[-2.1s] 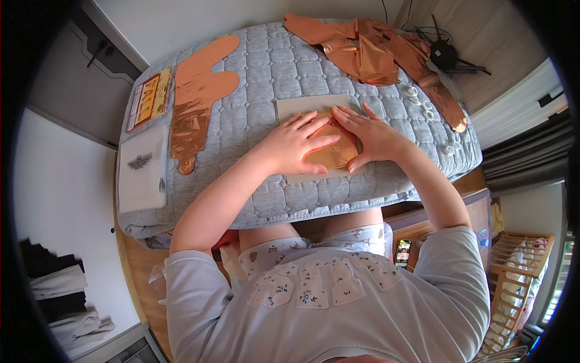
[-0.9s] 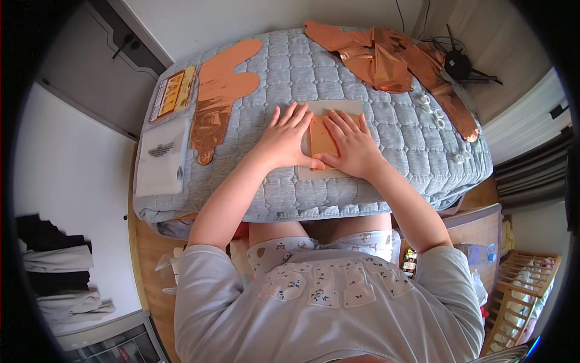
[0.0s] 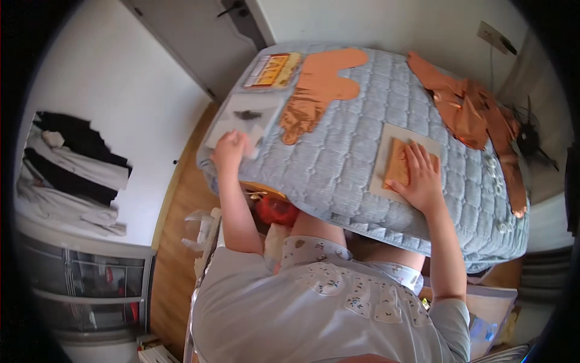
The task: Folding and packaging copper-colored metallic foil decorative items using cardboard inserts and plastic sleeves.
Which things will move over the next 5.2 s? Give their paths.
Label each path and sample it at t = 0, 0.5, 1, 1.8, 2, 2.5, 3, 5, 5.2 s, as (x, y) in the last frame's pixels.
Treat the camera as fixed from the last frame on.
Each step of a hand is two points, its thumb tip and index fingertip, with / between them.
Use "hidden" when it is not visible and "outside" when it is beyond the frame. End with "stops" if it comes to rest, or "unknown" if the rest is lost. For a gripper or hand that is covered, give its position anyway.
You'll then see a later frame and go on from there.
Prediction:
folded copper foil balloon: (411, 168) (411, 168) (428, 192) (427, 168) (417, 172) (410, 179) (389, 170) (398, 167) (407, 175)
gray cardboard insert: (406, 166) (406, 166) (424, 188) (424, 164) (415, 167) (407, 174) (389, 166) (403, 171) (411, 173)
clear plastic sleeve with warning print: (243, 123) (251, 113) (344, 154) (348, 163) (350, 163) (359, 160) (357, 158) (400, 169) (410, 169)
left hand: (245, 134)/(236, 130) (238, 124)/(235, 120) (371, 177)/(376, 158) (377, 166)/(372, 140) (381, 160)/(373, 136) (388, 156)/(384, 136) (386, 162)/(382, 134) (404, 195)/(428, 178) (402, 160)/(417, 148)
right hand: (390, 182)/(411, 146) (391, 190)/(410, 152) (407, 202)/(430, 167) (403, 167)/(434, 147) (394, 175)/(424, 149) (394, 180)/(410, 154) (384, 162)/(399, 137) (520, 172)/(520, 174) (525, 175)/(525, 174)

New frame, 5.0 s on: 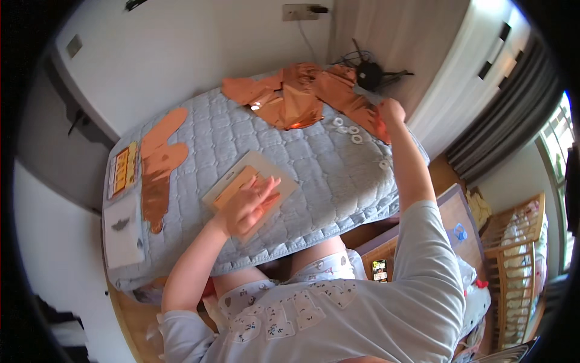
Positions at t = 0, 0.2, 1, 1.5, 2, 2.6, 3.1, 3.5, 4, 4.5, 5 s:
folded copper foil balloon: (246, 193) (256, 195) (251, 197) (252, 197) (250, 196) (251, 195) (254, 191) (255, 193) (255, 191) (255, 191) (258, 202)
clear plastic sleeve with warning print: (248, 193) (255, 188) (251, 193) (252, 193) (251, 192) (252, 192) (255, 189) (258, 191) (258, 194) (258, 195) (261, 205)
thin translucent straw: hidden hidden (303, 187) (270, 202) (262, 205) (245, 217) (255, 213) stops
left hand: (265, 213)/(277, 183) (244, 186)/(249, 168) (267, 199)/(257, 173) (268, 199)/(257, 173) (269, 198)/(258, 172) (258, 194)/(246, 161) (228, 179)/(209, 155) (261, 186)/(262, 164) (271, 200)/(265, 171) (276, 207)/(266, 171) (271, 228)/(277, 185)
right hand: (380, 105)/(382, 107) (387, 103)/(388, 102) (327, 187)/(329, 185) (299, 187)/(304, 186) (290, 183)/(294, 180) (266, 240)/(263, 213) (269, 232)/(265, 207) (270, 231)/(266, 207) (286, 218)/(285, 213) (289, 220)/(289, 216) (338, 225)/(331, 211)

